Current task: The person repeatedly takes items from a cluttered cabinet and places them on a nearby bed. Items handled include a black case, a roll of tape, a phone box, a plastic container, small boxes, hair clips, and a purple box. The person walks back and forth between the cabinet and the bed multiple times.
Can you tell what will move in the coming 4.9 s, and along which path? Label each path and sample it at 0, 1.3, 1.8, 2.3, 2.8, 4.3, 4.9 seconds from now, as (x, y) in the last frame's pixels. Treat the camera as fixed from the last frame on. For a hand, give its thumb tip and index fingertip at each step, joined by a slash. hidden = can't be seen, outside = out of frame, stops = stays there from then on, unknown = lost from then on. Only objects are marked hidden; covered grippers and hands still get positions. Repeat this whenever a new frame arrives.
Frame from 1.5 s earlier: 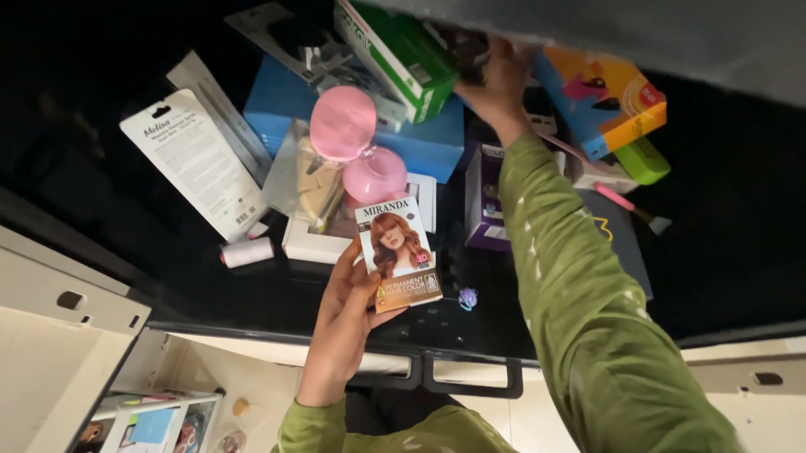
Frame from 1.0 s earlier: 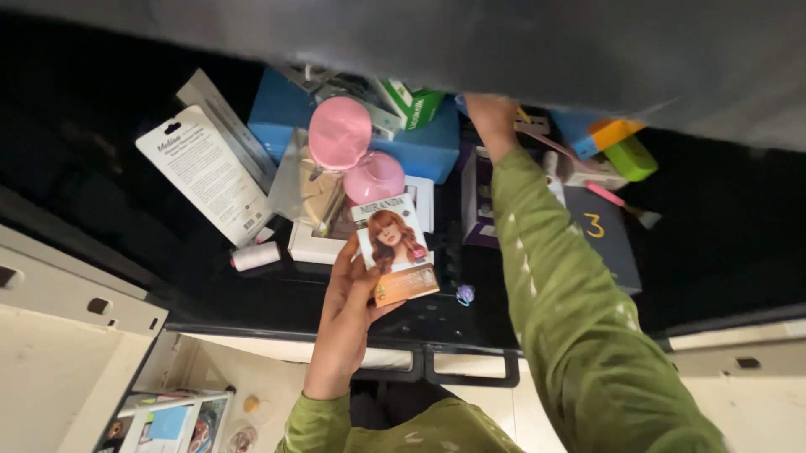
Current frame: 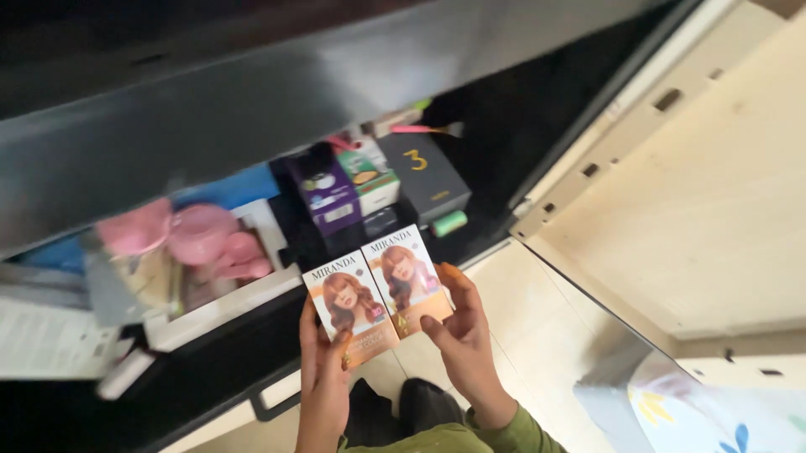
Miranda hair dye box: (350, 308) outside outside outside outside outside outside
Miranda hair dye box: (407, 279) outside outside outside outside outside outside
left hand: (348, 329)/(317, 293) outside/(706, 444) outside outside outside outside outside
right hand: (425, 317)/(441, 273) outside outside outside outside outside outside

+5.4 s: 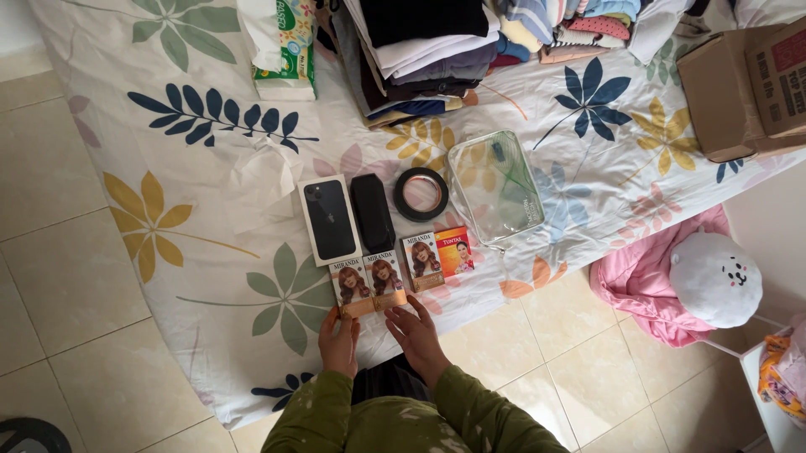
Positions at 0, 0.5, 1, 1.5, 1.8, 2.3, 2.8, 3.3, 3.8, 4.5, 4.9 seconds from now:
left hand: (347, 312)/(337, 306) (329, 329)/(316, 311) (287, 442)/(268, 404) outside outside outside outside outside outside outside outside
right hand: (398, 313)/(407, 296) (397, 322)/(401, 298) (371, 404)/(365, 360) outside outside outside outside outside outside outside outside

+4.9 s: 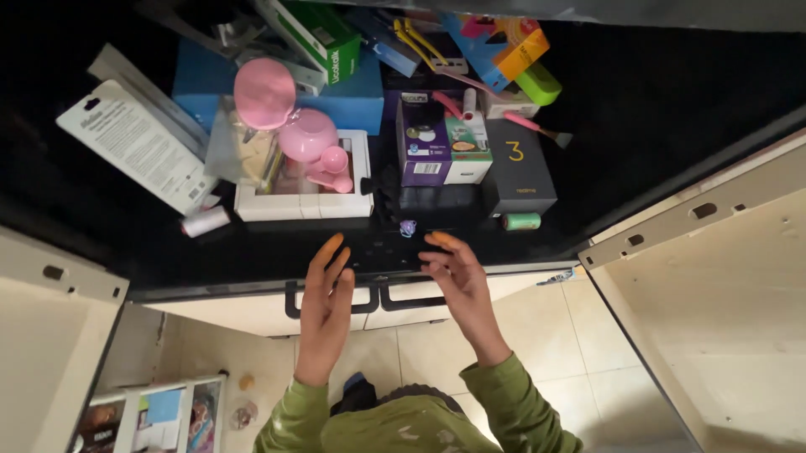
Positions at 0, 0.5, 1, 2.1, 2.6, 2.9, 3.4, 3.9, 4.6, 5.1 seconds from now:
black claw hair clip: (387, 194) (387, 194) (387, 194) (387, 194) (386, 196) (394, 210) (450, 265) (546, 385) outside outside
black oval hair clip: (419, 130) (419, 130) hidden (438, 207) (448, 224) (456, 234) (511, 289) (599, 424) outside outside
left hand: (348, 278)/(338, 241) (373, 196)/(363, 164) (353, 205)/(348, 176) (384, 196)/(369, 176) (389, 196)/(385, 179) (385, 211)/(386, 185) (434, 274)/(437, 252) (533, 382)/(536, 361) outside outside
right hand: (433, 264)/(435, 235) (433, 180)/(443, 153) (409, 141)/(423, 114) (430, 223)/(441, 203) (440, 250)/(463, 219) (445, 263)/(474, 230) (517, 314)/(528, 292) (601, 444)/(613, 440) outside outside

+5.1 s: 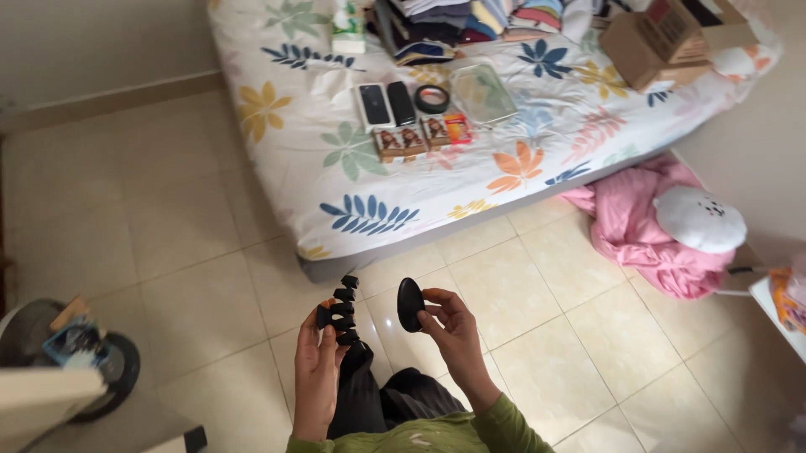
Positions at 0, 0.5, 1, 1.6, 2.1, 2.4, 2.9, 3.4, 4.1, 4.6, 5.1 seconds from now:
black claw hair clip: (341, 313) (335, 225) (323, 183) (336, 156) (341, 157) (344, 161) (342, 162) (337, 151) stops
black oval hair clip: (409, 305) (396, 225) (374, 183) (376, 138) (365, 153) (363, 159) (363, 153) stops
left hand: (327, 328)/(327, 308) (323, 233)/(324, 219) (317, 189)/(314, 180) (333, 154)/(326, 154) (338, 150)/(331, 155) (341, 157)/(335, 160) (345, 165)/(332, 157) (317, 127)/(302, 128) (291, 145)/(266, 153) (293, 249)/(262, 267) (285, 409)/(250, 444)
right hand: (420, 314)/(422, 295) (405, 232)/(410, 220) (381, 186)/(382, 180) (378, 138)/(378, 135) (364, 155)/(369, 149) (362, 163)/(367, 157) (364, 163)/(364, 150) (354, 114)/(357, 108) (315, 100)/(298, 94) (296, 183)/(271, 187) (260, 323)/(236, 336)

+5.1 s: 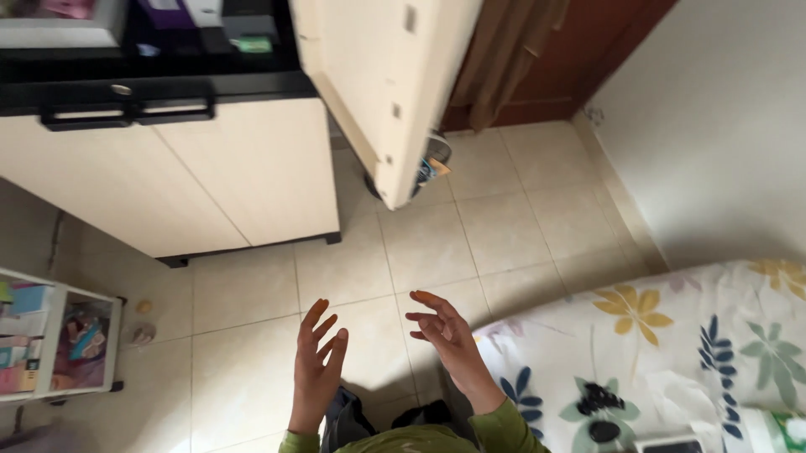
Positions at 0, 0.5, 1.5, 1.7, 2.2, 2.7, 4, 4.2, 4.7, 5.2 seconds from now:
purple light bulb box: (164, 11) (164, 11) (164, 11) (164, 11) (164, 11) (164, 11) (165, 9) (168, 16) (143, 5) (175, 29)
left hand: (342, 334)/(324, 302) (213, 321)/(198, 294) (96, 206)/(83, 196) (108, 170)/(96, 162) (100, 89)/(103, 80) (72, 9)/(91, 6) outside (112, 8)/(123, 11) (95, 1)/outside (118, 23)/(126, 8)
right hand: (422, 320)/(413, 296) (299, 289)/(291, 275) (178, 140)/(171, 138) (185, 114)/(179, 114) (201, 72)/(198, 70) (176, 33)/(182, 18) outside/(165, 9) (163, 9)/(174, 16) outside (161, 28)/(175, 27)

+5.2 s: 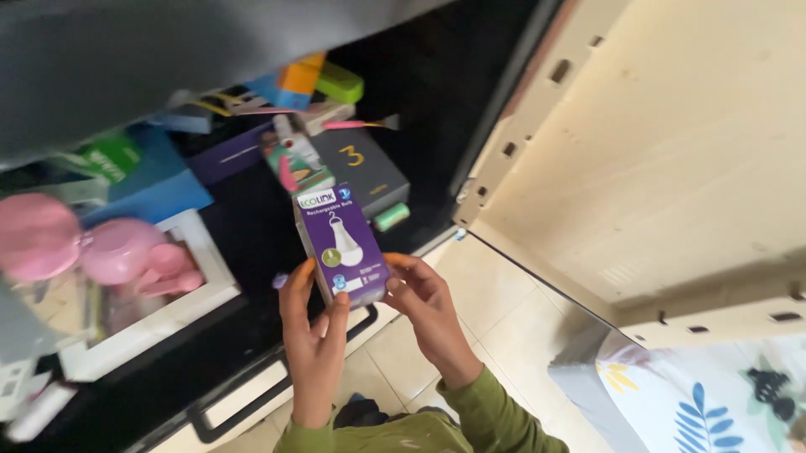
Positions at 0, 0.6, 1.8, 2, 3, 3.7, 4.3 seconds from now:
purple light bulb box: (341, 247) (513, 309) outside outside outside outside outside
left hand: (342, 296)/(315, 263) (502, 355)/(481, 312) outside outside outside outside outside
right hand: (391, 278)/(381, 260) (543, 363)/(537, 326) outside outside outside outside outside

